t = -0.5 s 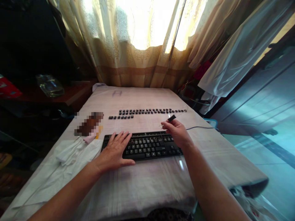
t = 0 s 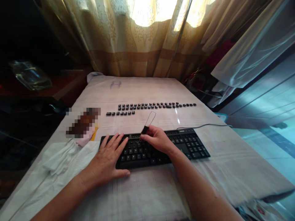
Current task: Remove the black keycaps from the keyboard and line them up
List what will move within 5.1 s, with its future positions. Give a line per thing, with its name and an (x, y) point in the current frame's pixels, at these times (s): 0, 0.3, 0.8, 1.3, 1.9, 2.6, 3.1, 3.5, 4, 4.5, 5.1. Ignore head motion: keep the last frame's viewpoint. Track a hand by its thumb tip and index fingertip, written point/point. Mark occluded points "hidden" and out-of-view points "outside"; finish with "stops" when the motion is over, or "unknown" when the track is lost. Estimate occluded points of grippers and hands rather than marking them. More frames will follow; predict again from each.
wire keycap puller with black handle: (145, 130) (144, 132) (142, 144) (145, 140) (141, 143) (146, 142) (148, 144) (141, 155) (141, 158) (144, 152) (138, 148)
black keycap: hidden hidden hidden hidden hidden (135, 145) (133, 145) (125, 155) (125, 154) (122, 150) (120, 146)
left hand: (126, 172)/(127, 139) (127, 171)/(130, 142) (128, 172)/(133, 146) (128, 171)/(133, 147) (128, 169)/(133, 146) (129, 171)/(132, 146) (128, 163)/(129, 144) (125, 156)/(129, 151) (122, 155)/(126, 149) (121, 153)/(123, 144) (117, 148)/(120, 144)
right hand: (140, 137)/(139, 134) (140, 138)/(140, 137) (140, 142)/(136, 143) (140, 140)/(137, 142) (138, 144)/(136, 145) (139, 142)/(138, 145) (139, 144)/(136, 145) (130, 155)/(127, 156) (128, 158)/(125, 158) (136, 150)/(130, 148) (136, 142)/(130, 141)

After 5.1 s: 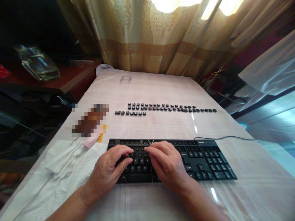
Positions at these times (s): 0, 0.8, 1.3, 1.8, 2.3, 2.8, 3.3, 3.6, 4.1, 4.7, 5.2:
wire keycap puller with black handle: (152, 159) (152, 160) (152, 160) (152, 160) (152, 160) (152, 160) (152, 160) (152, 160) (152, 160) (150, 158) (176, 133)
black keycap: (131, 155) (153, 120) (148, 114) stops
left hand: (129, 157)/(132, 153) (125, 157)/(130, 149) (120, 152)/(124, 145) (119, 151)/(124, 144) (118, 149)/(123, 143) (117, 149)/(122, 144) (117, 149)/(122, 144) (116, 149)/(122, 144) (114, 148)/(121, 143) (112, 143)/(116, 138) (114, 142)/(116, 137)
right hand: (151, 153)/(144, 150) (155, 123)/(152, 121) (149, 115)/(148, 113) (149, 115)/(148, 112) (150, 115)/(149, 111) (141, 118)/(139, 119) (137, 119)/(135, 120) (137, 118)/(135, 120) (144, 118)/(141, 119) (154, 149)/(153, 150) (166, 141)/(164, 138)

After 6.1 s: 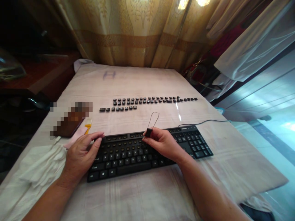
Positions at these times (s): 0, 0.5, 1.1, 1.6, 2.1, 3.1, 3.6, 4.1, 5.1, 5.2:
wire keycap puller with black handle: (148, 133) (146, 139) (149, 137) (161, 128) (147, 133) (150, 144) (148, 148) (145, 153) stops
black keycap: hidden hidden (144, 144) (147, 136) (133, 143) (117, 142) (120, 149) (117, 146) (138, 107) (138, 107)
left hand: (101, 139)/(103, 134) (100, 140)/(103, 136) (104, 142)/(108, 133) (108, 143)/(109, 134) (120, 150)/(121, 137) (119, 142)/(120, 136) (120, 150)/(120, 145) (116, 149)/(119, 139) (105, 137)/(107, 125) (105, 136)/(107, 124)
right hand: (144, 139)/(143, 137) (144, 142)/(141, 145) (144, 142)/(142, 145) (153, 132)/(150, 134) (139, 136)/(137, 140) (150, 136)/(141, 135) (125, 153)/(119, 146) (124, 148)/(119, 146) (140, 109)/(138, 107) (140, 109)/(139, 108)

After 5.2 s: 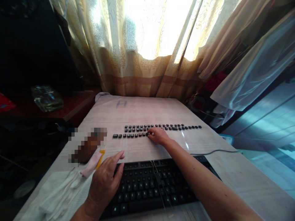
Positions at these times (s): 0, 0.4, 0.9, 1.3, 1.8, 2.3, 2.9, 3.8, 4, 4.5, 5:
wire keycap puller with black handle: (158, 181) (158, 181) (158, 181) (157, 182) (186, 154) (178, 163) (168, 167) (164, 168) (166, 167) (178, 161) (171, 171)
black keycap: hidden hidden hidden hidden hidden hidden hidden hidden (160, 175) (166, 172) (158, 184)
left hand: (122, 164)/(124, 152) (121, 164)/(123, 153) (122, 163)/(124, 155) (123, 163)/(125, 156) (123, 163)/(124, 155) (123, 162)/(123, 155) (124, 162)/(123, 153) (123, 163)/(123, 154) (123, 162)/(123, 154) (123, 163)/(123, 155) (160, 188)/(158, 177)
right hand: (149, 135)/(148, 134) (151, 136)/(149, 133) (159, 165)/(151, 166) (158, 166)/(156, 166) (170, 155)/(168, 154) (164, 169)/(164, 166) (161, 172)/(161, 175) (159, 173)/(160, 176) (160, 170)/(160, 175) (169, 167)/(165, 168) (165, 177)/(159, 180)

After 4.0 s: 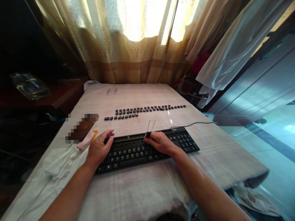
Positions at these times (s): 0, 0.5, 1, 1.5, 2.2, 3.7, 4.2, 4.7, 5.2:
wire keycap puller with black handle: (148, 134) (156, 128) (150, 135) (152, 141) (145, 151) stops
black keycap: (145, 142) (147, 138) (141, 146) (139, 141) (136, 140) (140, 115) stops
left hand: (113, 136)/(113, 131) (113, 136)/(113, 131) (143, 149)/(142, 143) (135, 149)/(137, 142) (131, 147)/(134, 140) (110, 135)/(110, 129) (110, 134)/(110, 129) (109, 134)/(110, 129) (102, 132)/(103, 127)
right hand: (145, 139)/(145, 143) (149, 133)/(148, 136) (144, 139)/(141, 143) (144, 141)/(139, 138) (145, 140)/(139, 139) (141, 116)/(140, 114) (142, 116)/(140, 113) (145, 121)/(142, 122) (144, 147)/(138, 147)

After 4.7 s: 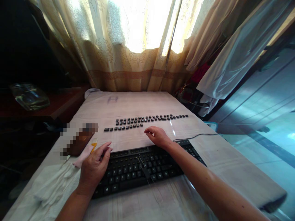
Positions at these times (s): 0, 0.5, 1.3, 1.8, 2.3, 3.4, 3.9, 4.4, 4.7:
wire keycap puller with black handle: (145, 171) (147, 170) (165, 138) (159, 142) (160, 144) (156, 151) (166, 142) (156, 152) (153, 156)
black keycap: hidden hidden hidden hidden hidden (152, 158) (155, 154) (144, 164) (141, 167)
left hand: (109, 149)/(110, 143) (101, 146)/(102, 140) (104, 148)/(106, 142) (106, 148)/(106, 142) (107, 148)/(107, 142) (107, 149)/(107, 143) (106, 147)/(106, 143) (144, 169)/(143, 159) (143, 168)/(142, 165)
right hand: (147, 133)/(144, 133) (146, 163)/(140, 163) (158, 147)/(159, 146) (154, 151)/(153, 145) (156, 148)/(155, 147) (153, 153)/(151, 156) (161, 145)/(159, 145) (149, 157)/(148, 158) (147, 162)/(143, 163)

